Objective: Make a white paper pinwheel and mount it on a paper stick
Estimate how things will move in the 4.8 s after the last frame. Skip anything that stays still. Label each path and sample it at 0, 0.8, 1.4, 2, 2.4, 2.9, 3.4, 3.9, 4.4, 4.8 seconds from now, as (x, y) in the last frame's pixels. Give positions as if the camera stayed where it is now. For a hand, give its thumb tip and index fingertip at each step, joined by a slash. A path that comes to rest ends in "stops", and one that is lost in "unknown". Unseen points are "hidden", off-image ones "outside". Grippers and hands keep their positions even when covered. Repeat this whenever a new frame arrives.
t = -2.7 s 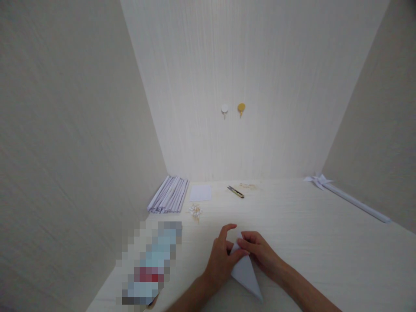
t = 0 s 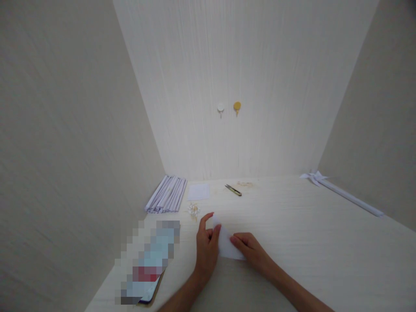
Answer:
white paper square: (226, 244) (221, 238) (219, 235) (215, 239) (223, 251) (227, 255) (227, 256) (229, 264) (221, 246) (207, 233)
left hand: (218, 223)/(213, 215) (213, 218)/(208, 217) (209, 217)/(207, 225) (211, 216)/(211, 221) (222, 225)/(220, 228) (229, 233)/(225, 232) (223, 225)/(224, 239) (227, 231)/(219, 244) (208, 219)/(209, 233) (196, 215)/(201, 225)
right hand: (229, 236)/(241, 250) (231, 234)/(240, 253) (232, 235)/(240, 253) (230, 247)/(237, 261) (228, 248)/(221, 245) (228, 245)/(231, 251) (229, 248)/(233, 240) (229, 244)/(235, 253) (231, 243)/(236, 250) (236, 232)/(240, 241)

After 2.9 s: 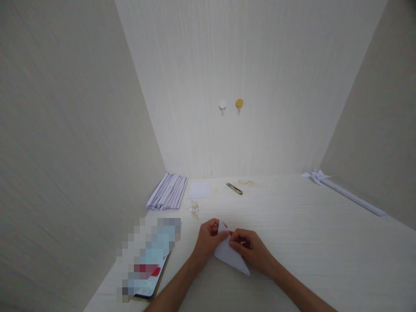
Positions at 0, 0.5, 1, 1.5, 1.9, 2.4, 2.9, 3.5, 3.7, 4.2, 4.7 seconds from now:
white paper square: (228, 253) (228, 254) (230, 262) (222, 244) (209, 230) (232, 258) (230, 255) (219, 240) (221, 242) (229, 233) (231, 234)
left hand: (231, 231)/(226, 230) (224, 222)/(225, 237) (228, 229)/(220, 241) (210, 217)/(210, 230) (197, 213)/(202, 223) (226, 224)/(227, 239) (224, 224)/(216, 236) (205, 215)/(209, 228) (209, 216)/(211, 230) (220, 219)/(230, 220) (225, 224)/(228, 218)
right hand: (229, 243)/(232, 248) (230, 246)/(234, 238) (230, 241)/(236, 250) (232, 240)/(237, 248) (237, 230)/(241, 239) (230, 244)/(237, 241) (231, 242)/(239, 242) (233, 236)/(241, 236) (231, 240)/(240, 238) (238, 230)/(244, 231) (231, 248)/(240, 234)

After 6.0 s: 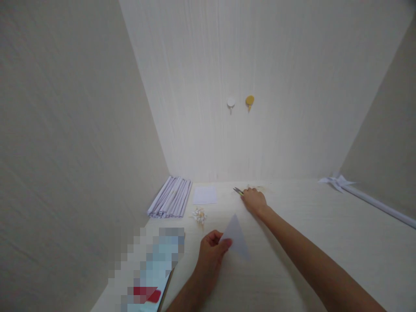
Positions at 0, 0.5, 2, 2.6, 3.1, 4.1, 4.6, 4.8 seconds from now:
white paper square: (236, 237) (231, 234) (221, 225) (220, 225) (225, 227) stops
thread snips: (240, 192) (240, 188) (262, 245) (246, 248) (246, 252) stops
left hand: (231, 239)/(225, 242) (226, 232)/(220, 233) (229, 233)/(228, 243) (227, 233)/(229, 237) (231, 236)/(233, 235) stops
right hand: (244, 195)/(244, 195) (243, 192)/(239, 195) (247, 247)/(247, 252) (248, 246)/(239, 255) (248, 248)/(247, 267) (247, 248)/(248, 268) (247, 248)/(251, 270) (247, 248)/(251, 270)

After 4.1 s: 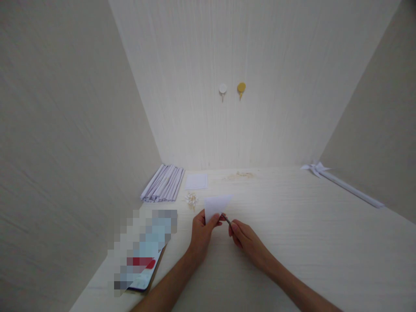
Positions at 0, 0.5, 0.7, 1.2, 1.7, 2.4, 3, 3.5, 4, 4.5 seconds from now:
white paper square: (215, 206) (215, 207) (215, 207) (214, 206) (216, 208) (215, 208) (216, 209) (217, 212) (216, 208) (227, 216)
thread snips: (229, 223) (230, 223) (230, 223) (229, 225) (227, 226) (227, 225) (228, 227) (228, 229) (229, 225) (254, 212)
left hand: (219, 213)/(221, 214) (220, 214)/(222, 214) (219, 214)/(222, 214) (218, 214)/(220, 212) (217, 217)/(220, 213) (218, 216)/(219, 214) (217, 218)/(219, 215) (217, 220)/(220, 217) (216, 215)/(219, 214) (229, 224)/(230, 223)
right hand: (231, 221)/(232, 237) (231, 221)/(234, 238) (232, 222)/(234, 239) (230, 222)/(233, 240) (229, 224)/(232, 242) (229, 223)/(232, 241) (230, 224)/(235, 242) (231, 227)/(237, 244) (233, 224)/(233, 239) (243, 210)/(247, 227)

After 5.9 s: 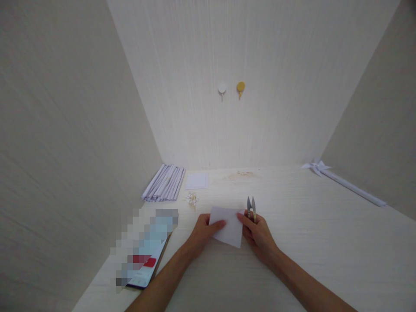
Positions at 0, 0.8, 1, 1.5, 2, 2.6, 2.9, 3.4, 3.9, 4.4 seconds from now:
white paper square: (227, 225) (235, 222) (235, 229) (225, 224) (227, 224) (226, 229) (228, 230) (224, 220) (225, 213) (212, 202)
thread snips: (252, 211) (261, 209) (259, 210) (250, 216) (253, 212) (250, 214) (252, 211) (263, 208) (253, 210) (239, 217)
left hand: (226, 221)/(228, 222) (224, 228)/(224, 235) (225, 229)/(228, 230) (219, 214)/(220, 215) (219, 217)/(219, 221) (216, 216)/(219, 224) (220, 223)/(220, 228) (217, 215)/(218, 218) (221, 215)/(222, 216) (211, 205)/(209, 211)
right hand: (237, 213)/(246, 221) (248, 207)/(254, 220) (242, 211)/(248, 220) (233, 223)/(236, 222) (234, 222)/(239, 221) (233, 226)/(238, 224) (236, 223)/(242, 220) (248, 210)/(250, 212) (239, 211)/(242, 216) (229, 219)/(230, 226)

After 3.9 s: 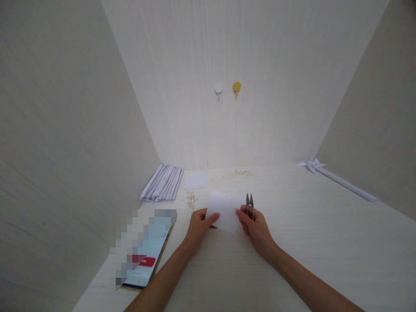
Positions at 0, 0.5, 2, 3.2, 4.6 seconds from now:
white paper square: (223, 211) (210, 201) (209, 195) (211, 196) (213, 198)
thread snips: (250, 208) (236, 215) (228, 226) stops
left hand: (219, 213)/(220, 215) (209, 204)/(207, 210) (214, 207)/(215, 210) (216, 208)/(216, 212) (218, 211)/(219, 216)
right hand: (237, 209)/(239, 214) (226, 217)/(228, 223) (227, 219)/(222, 230) (226, 220)/(223, 233) (228, 221)/(225, 233)

